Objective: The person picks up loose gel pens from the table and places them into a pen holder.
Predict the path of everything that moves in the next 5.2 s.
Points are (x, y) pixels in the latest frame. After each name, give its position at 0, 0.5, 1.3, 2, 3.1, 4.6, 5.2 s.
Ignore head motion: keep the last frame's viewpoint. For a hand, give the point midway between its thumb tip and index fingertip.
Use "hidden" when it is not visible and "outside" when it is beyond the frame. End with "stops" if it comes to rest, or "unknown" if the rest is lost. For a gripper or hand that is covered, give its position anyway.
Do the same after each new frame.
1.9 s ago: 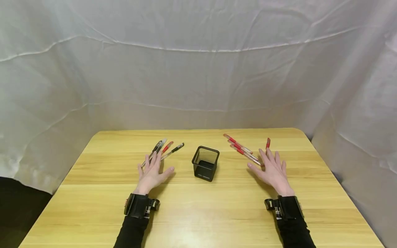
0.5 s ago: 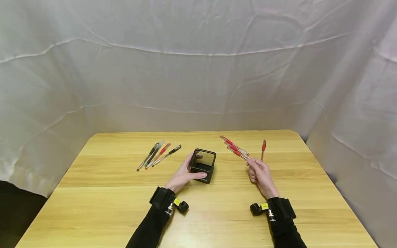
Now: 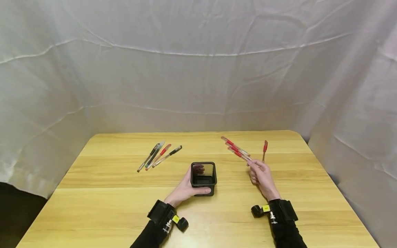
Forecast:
red gel pen: (242, 157) (242, 157) (242, 157) (242, 157) (238, 156) (241, 153) (245, 146)
right hand: (249, 164) (248, 162) (244, 157) (243, 156) (242, 158) (244, 155) (245, 150)

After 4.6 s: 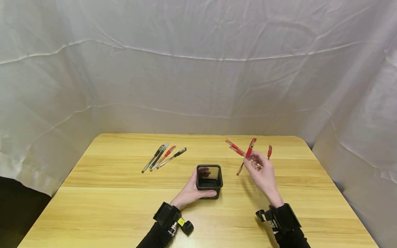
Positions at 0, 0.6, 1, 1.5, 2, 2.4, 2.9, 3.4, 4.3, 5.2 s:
red gel pen: (246, 157) (251, 150) (233, 155) (219, 163) (204, 174) stops
right hand: (249, 159) (251, 154) (235, 158) (221, 165) (247, 160) (267, 159) (268, 165) (266, 165) (266, 164) (270, 164)

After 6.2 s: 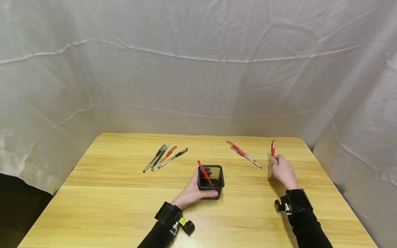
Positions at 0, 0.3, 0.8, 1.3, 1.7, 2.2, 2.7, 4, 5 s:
red gel pen: (272, 158) (271, 156) (264, 156) (252, 155) (242, 155) (223, 157) (213, 160) (210, 184) (210, 184)
right hand: (273, 158) (271, 157) (263, 158) (251, 158) (240, 158) (223, 160) (214, 162) (240, 163) (244, 160)

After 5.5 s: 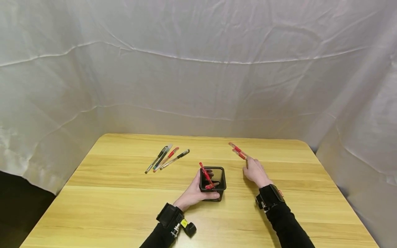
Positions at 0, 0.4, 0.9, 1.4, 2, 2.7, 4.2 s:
red gel pen: (244, 158) (242, 161) (239, 167) (238, 167) (242, 160) (243, 158) (229, 162)
right hand: (247, 163) (246, 164) (245, 167) (246, 168) (246, 164) (243, 160) (229, 165)

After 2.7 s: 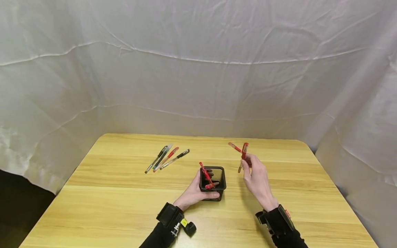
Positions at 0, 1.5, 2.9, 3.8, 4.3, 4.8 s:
red gel pen: (243, 158) (229, 162) (213, 173) stops
right hand: (243, 160) (229, 165) (247, 154) stops

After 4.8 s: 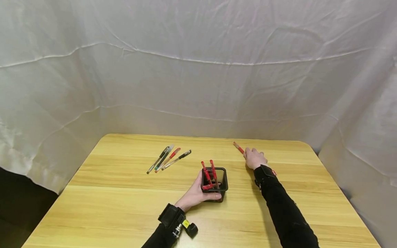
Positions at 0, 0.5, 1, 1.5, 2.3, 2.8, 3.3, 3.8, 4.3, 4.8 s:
red gel pen: (244, 153) (245, 153) (247, 152) (249, 152) (252, 151) (251, 148) (243, 149) (228, 158) (221, 171) (219, 171)
right hand: (246, 155) (248, 155) (249, 154) (251, 156) (251, 154) (248, 152) (239, 154) (227, 164) (226, 170) (231, 175)

